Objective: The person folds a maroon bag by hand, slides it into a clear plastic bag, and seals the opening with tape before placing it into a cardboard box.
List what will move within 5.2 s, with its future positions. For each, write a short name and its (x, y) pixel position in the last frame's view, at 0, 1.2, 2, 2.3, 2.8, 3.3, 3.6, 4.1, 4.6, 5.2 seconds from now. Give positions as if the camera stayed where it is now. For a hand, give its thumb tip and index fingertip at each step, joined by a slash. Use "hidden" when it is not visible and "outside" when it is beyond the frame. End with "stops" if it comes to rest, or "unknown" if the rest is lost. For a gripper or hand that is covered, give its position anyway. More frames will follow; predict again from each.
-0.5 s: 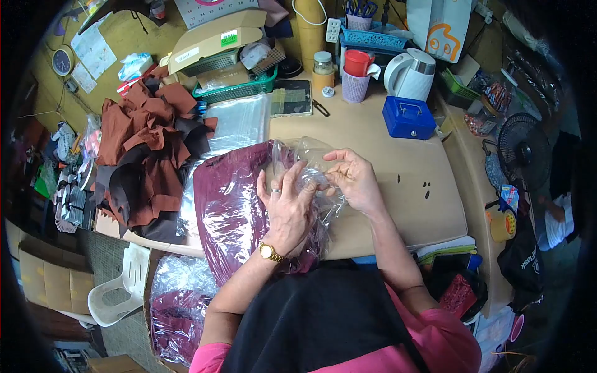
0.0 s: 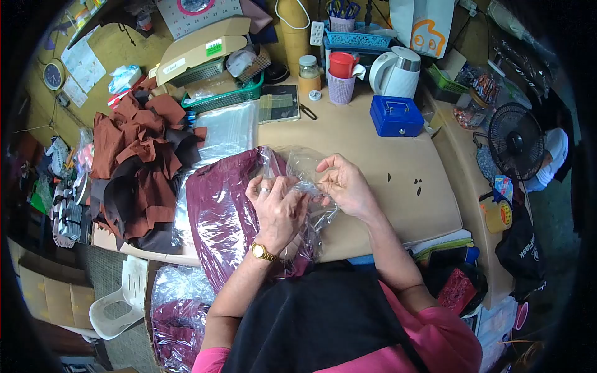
left hand: (302, 196)/(301, 191) (312, 197)/(309, 181) (309, 197)/(305, 195) (303, 192)/(301, 187) (305, 193)/(303, 189) (303, 191)/(301, 192) stops
right hand: (317, 181)/(318, 169) (311, 180)/(309, 187) (326, 184)/(323, 180) (325, 193)/(322, 185) (312, 202)/(317, 201) (316, 200)/(317, 205) (322, 200)/(316, 197) (308, 190)/(316, 186) (318, 188)/(312, 183) (318, 198)/(317, 200)

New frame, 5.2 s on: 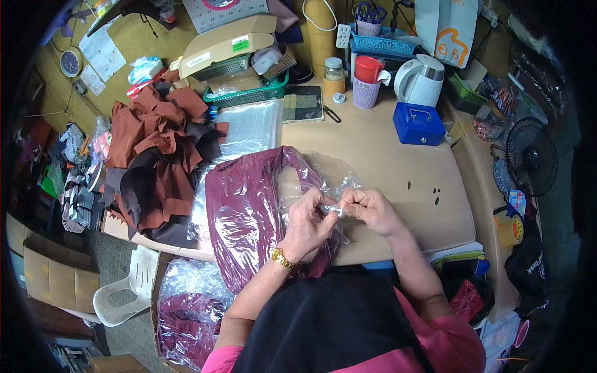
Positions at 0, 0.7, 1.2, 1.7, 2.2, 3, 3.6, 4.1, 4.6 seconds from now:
maroon bag in clear plastic sleeve: (265, 211) (269, 210) (279, 208) (276, 210) (280, 209) (279, 209) (325, 162) (292, 200) (298, 199)
left hand: (333, 208)/(329, 199) (336, 207)/(336, 202) (282, 218)/(264, 197) (282, 217)/(264, 197) unknown
right hand: (343, 202)/(342, 204) (385, 166)/(382, 163) (350, 193)/(361, 187) (347, 180)/(340, 171) (409, 150)/(415, 145) (339, 117)/(339, 88) outside (317, 239)/(317, 215) (333, 219)/(329, 193)

